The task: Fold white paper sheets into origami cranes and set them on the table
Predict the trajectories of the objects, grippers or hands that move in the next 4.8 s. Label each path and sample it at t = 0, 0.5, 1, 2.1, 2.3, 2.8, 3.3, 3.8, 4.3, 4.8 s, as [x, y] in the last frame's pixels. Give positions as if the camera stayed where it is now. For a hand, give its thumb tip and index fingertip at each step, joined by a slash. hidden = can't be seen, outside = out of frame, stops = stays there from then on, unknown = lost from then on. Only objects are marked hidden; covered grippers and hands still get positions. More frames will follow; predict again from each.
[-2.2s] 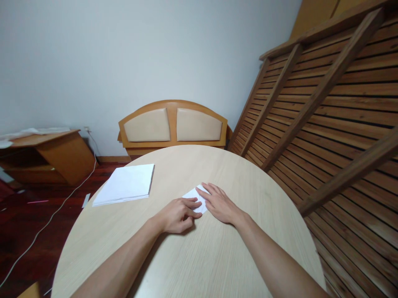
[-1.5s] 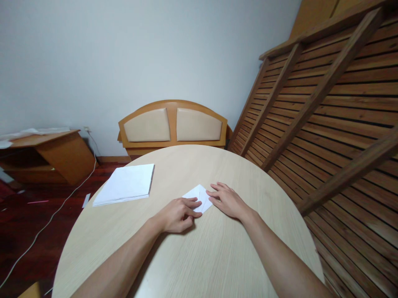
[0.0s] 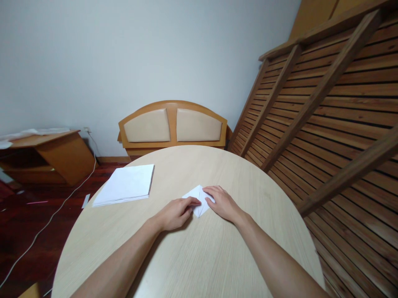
left hand: [190, 210]/[200, 204] [190, 211]/[202, 206] [193, 212]/[202, 207] [189, 203]/[192, 200] [188, 202]/[193, 199] [189, 204]/[193, 201] [189, 203]/[193, 195] [192, 208]/[196, 205] [194, 212]/[196, 210] [193, 214]/[195, 213]
right hand: [207, 199]/[202, 190] [206, 198]/[202, 189] [202, 202]/[199, 195] [205, 204]/[201, 199] [206, 203]/[201, 199] [209, 206]/[202, 202] [208, 210]/[204, 208] [204, 206]/[198, 196] [207, 211]/[203, 211] [206, 202]/[202, 203]

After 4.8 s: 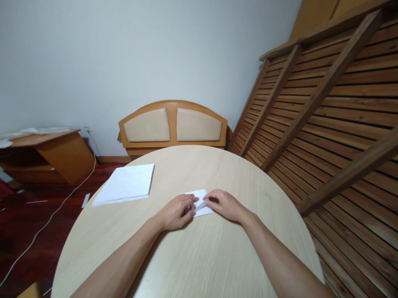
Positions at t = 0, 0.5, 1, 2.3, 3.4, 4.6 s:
left hand: [193, 214]/[196, 213] [194, 216]/[198, 208] [190, 212]/[195, 210] [191, 204]/[196, 194] [186, 206]/[195, 186] [189, 201]/[192, 182]

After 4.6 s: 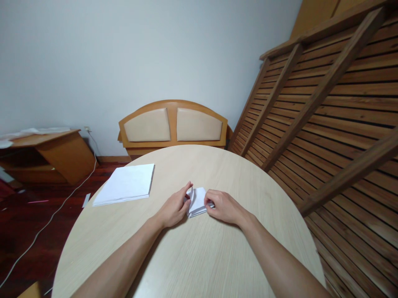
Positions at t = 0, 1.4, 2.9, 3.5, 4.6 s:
folded white origami paper: [198, 202] [199, 206] [201, 213] [199, 214] [202, 213]
left hand: [189, 201]/[191, 182] [190, 201]/[193, 199] [194, 199]/[195, 193] [193, 199]/[191, 201] [193, 206]/[195, 199]
right hand: [210, 206]/[206, 207] [210, 201]/[200, 196] [204, 196]/[204, 198] [197, 205]/[200, 184] [209, 203]/[200, 189]

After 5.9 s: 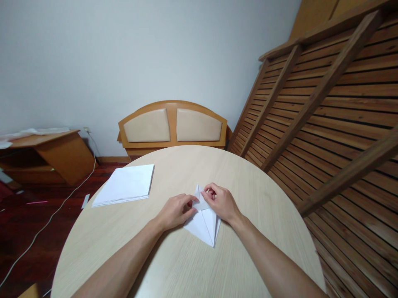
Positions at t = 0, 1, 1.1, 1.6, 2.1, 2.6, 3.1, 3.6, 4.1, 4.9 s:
folded white origami paper: [203, 215] [199, 214] [199, 214] [197, 211] [195, 206] [197, 202] [199, 199] [198, 196] stops
left hand: [194, 210]/[197, 203] [193, 208]/[199, 201] [195, 213]/[202, 201] [195, 209]/[196, 194] [192, 206]/[190, 191] [196, 217]/[199, 198] [196, 216]/[196, 195] [195, 214]/[195, 195] stops
right hand: [204, 192]/[205, 193] [202, 207]/[198, 207] [202, 207]/[198, 207] [200, 209]/[195, 201] [197, 218]/[193, 198] [201, 206]/[196, 194] [207, 212]/[208, 187] [202, 212]/[202, 191] [204, 212]/[207, 189] [201, 211]/[197, 194]

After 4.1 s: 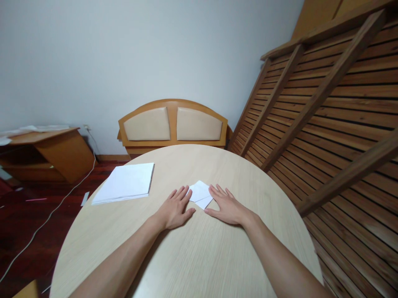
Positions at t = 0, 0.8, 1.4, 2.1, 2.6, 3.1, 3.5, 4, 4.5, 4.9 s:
left hand: [195, 210]/[193, 191] [194, 210]/[195, 191] [191, 204]/[194, 196] [187, 190]/[185, 187] [193, 202]/[197, 188] [193, 210]/[200, 198] [193, 210]/[198, 199] [191, 204]/[194, 202] [189, 202]/[192, 194] [188, 200]/[195, 201]
right hand: [205, 211]/[208, 187] [201, 209]/[198, 193] [205, 197]/[200, 196] [213, 183]/[212, 184] [212, 188]/[208, 184] [204, 201]/[199, 197] [205, 200]/[200, 200] [206, 202]/[206, 205] [202, 206]/[194, 200] [200, 216]/[196, 197]

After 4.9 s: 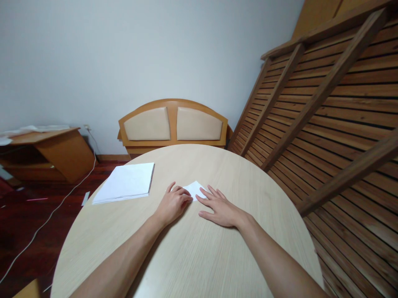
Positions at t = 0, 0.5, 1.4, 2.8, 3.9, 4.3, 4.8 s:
left hand: [188, 200]/[194, 201] [191, 202]/[194, 200] [190, 201]/[193, 190] [188, 197]/[188, 198] [189, 198]/[191, 198] [188, 200]/[191, 193] [190, 201]/[195, 201]
right hand: [200, 215]/[195, 197] [200, 216]/[197, 195] [211, 197]/[209, 196] [213, 196]/[211, 198] [213, 197]/[212, 201] [214, 195]/[214, 199] [215, 196]/[212, 193]

